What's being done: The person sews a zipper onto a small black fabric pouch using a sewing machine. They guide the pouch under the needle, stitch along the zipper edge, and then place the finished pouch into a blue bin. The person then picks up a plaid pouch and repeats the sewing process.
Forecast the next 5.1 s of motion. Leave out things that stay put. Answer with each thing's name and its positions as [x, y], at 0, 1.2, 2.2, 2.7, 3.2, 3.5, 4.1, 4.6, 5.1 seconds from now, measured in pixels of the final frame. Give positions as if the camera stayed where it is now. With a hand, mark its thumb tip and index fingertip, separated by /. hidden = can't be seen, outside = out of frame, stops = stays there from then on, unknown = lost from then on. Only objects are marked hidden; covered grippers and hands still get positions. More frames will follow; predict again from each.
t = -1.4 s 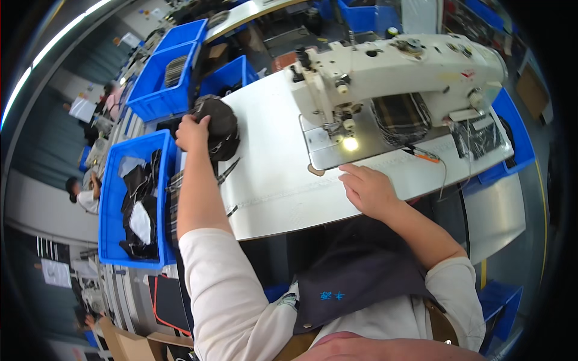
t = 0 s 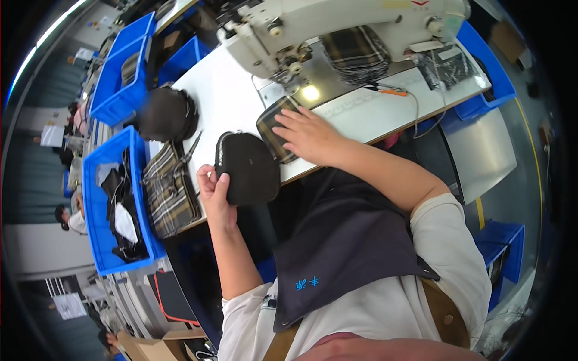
black zippered pouch piece: [247, 169] [315, 189] [288, 170] [294, 177] [253, 162] [275, 146] [276, 143] stops
left hand: [226, 175]/[212, 167] [283, 179]/[288, 182] [239, 169]/[258, 158] [280, 155]/[281, 155] [242, 125]/[250, 135] [274, 110]/[276, 113] [278, 112]/[273, 107] stops
right hand: [284, 144]/[275, 127] [300, 156]/[306, 159] [318, 174]/[307, 180] [310, 179]/[314, 176] [309, 138]/[294, 121] [306, 139]/[299, 128] [308, 137]/[300, 130] [314, 140]/[305, 130] [317, 141]/[303, 128]

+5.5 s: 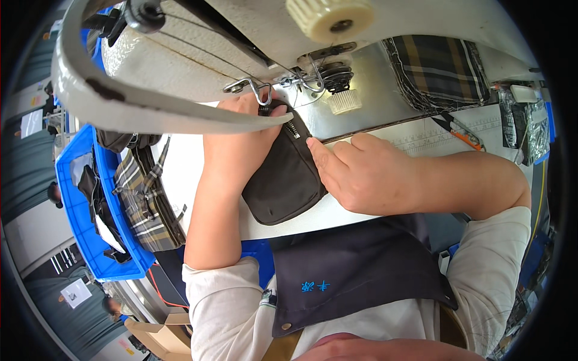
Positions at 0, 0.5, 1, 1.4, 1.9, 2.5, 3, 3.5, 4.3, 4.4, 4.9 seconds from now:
black zippered pouch piece: [282, 170] [274, 144] [270, 128] [268, 116] [279, 118] [264, 110] [260, 104] [258, 103] [245, 92] stops
left hand: [277, 111]/[266, 94] [275, 85]/[266, 76] [274, 55]/[269, 37] [301, 144]/[295, 101] [292, 140]/[293, 109] [300, 140]/[300, 113] [292, 128]/[296, 97] [288, 116]/[295, 97] [286, 103]/[291, 88] [288, 101]/[290, 88] [287, 98]/[289, 87]
right hand: [340, 176]/[322, 151] [336, 144]/[327, 129] [331, 133]/[332, 128] [324, 131]/[324, 116] [330, 154]/[322, 133] [330, 154]/[329, 130] [327, 153]/[317, 129] [322, 151]/[315, 129] [319, 148]/[309, 121] stops

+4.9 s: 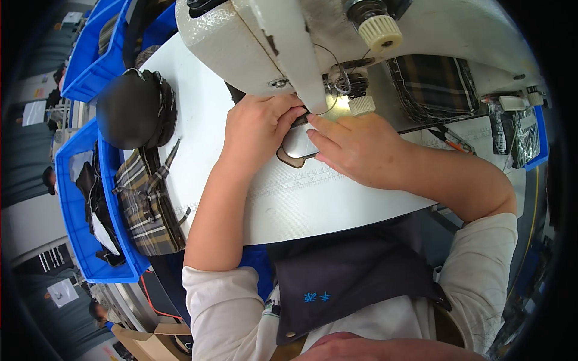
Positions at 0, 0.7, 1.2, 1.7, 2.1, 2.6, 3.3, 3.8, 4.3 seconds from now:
black zippered pouch piece: [262, 99] [259, 94] [259, 83] [265, 84] [260, 81] [263, 87] [264, 79] [259, 95] [263, 108]
left hand: [297, 109]/[299, 100] [291, 104]/[287, 94] [288, 102]/[287, 85] [282, 104]/[284, 84] [290, 110]/[293, 97] [307, 106]/[301, 97] [307, 102]/[302, 92] [286, 118]/[301, 99] [284, 123]/[301, 108]
right hand: [326, 158]/[317, 135] [321, 152]/[317, 129] [315, 146]/[312, 125] [321, 111]/[322, 106] [319, 111]/[316, 103] [318, 108]/[321, 100] [324, 109]/[327, 105] [327, 138]/[311, 118] [323, 145]/[314, 127]

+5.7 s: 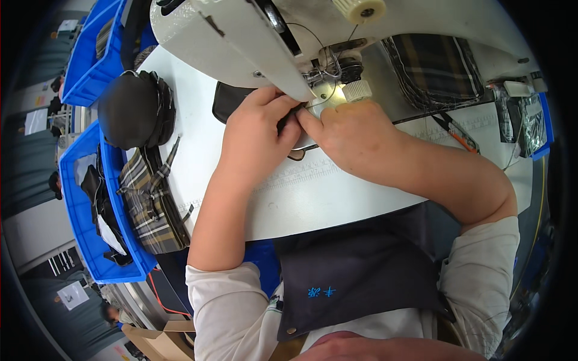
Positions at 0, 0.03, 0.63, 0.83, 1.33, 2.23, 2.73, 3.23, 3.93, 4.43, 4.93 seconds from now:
left hand: [289, 117]/[298, 96] [289, 118]/[298, 96] [311, 125]/[310, 100] [310, 128]/[306, 97] [293, 133]/[307, 100] [288, 129]/[306, 107] [293, 137]/[311, 108] [302, 131]/[308, 95] [300, 131]/[313, 105] [301, 117]/[304, 92] [301, 107]/[290, 91]
right hand: [333, 135]/[311, 111] [333, 135]/[312, 112] [341, 135]/[338, 128] [338, 130]/[335, 123] [333, 158]/[316, 137] [331, 154]/[324, 135] [336, 159]/[322, 137] [340, 151]/[324, 128] [341, 157]/[328, 137] [338, 146]/[322, 124] [330, 101]/[322, 93]

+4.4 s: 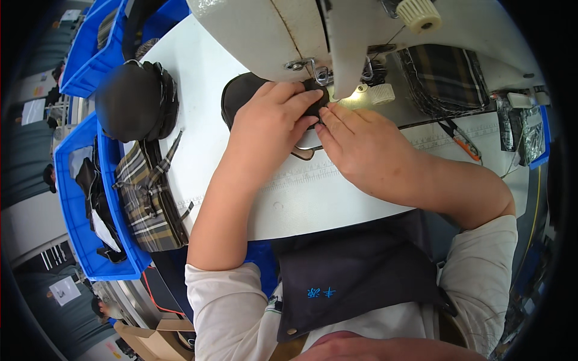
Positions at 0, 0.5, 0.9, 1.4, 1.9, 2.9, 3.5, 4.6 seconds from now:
left hand: [309, 117]/[314, 92] [311, 107]/[299, 90] [305, 98]/[303, 85] [296, 99]/[307, 89] [296, 98]/[309, 88] [301, 112]/[315, 103] [305, 109]/[317, 100] [302, 97]/[309, 88]
right hand: [345, 147]/[330, 125] [338, 102]/[331, 93] [335, 98]/[338, 99] [329, 101]/[314, 92] [322, 101]/[308, 88] [340, 153]/[338, 142] [342, 150]/[344, 144] [337, 136]/[335, 126]

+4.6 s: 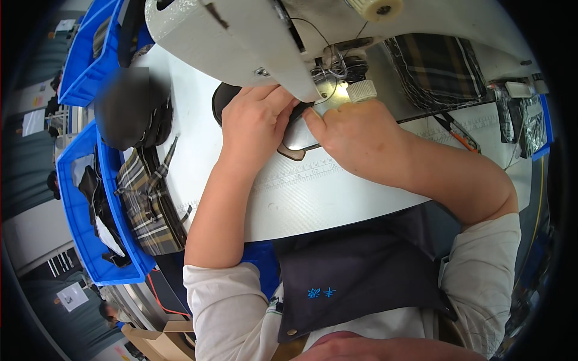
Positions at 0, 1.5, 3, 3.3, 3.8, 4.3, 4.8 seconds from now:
black zippered pouch piece: [258, 108] [255, 108] [255, 115] [259, 114] [263, 117] [267, 120] [273, 120]
left hand: [293, 97]/[299, 87] [293, 93]/[290, 83] [295, 115]/[304, 100] [298, 124]/[302, 108] [297, 108]/[305, 94] [297, 107]/[305, 90] [307, 148]/[306, 102]
right hand: [330, 135]/[328, 124] [331, 125]/[316, 104] [329, 137]/[319, 121] [330, 134]/[323, 122] [337, 142]/[332, 128] [340, 136]/[332, 121] [342, 135]/[330, 122]

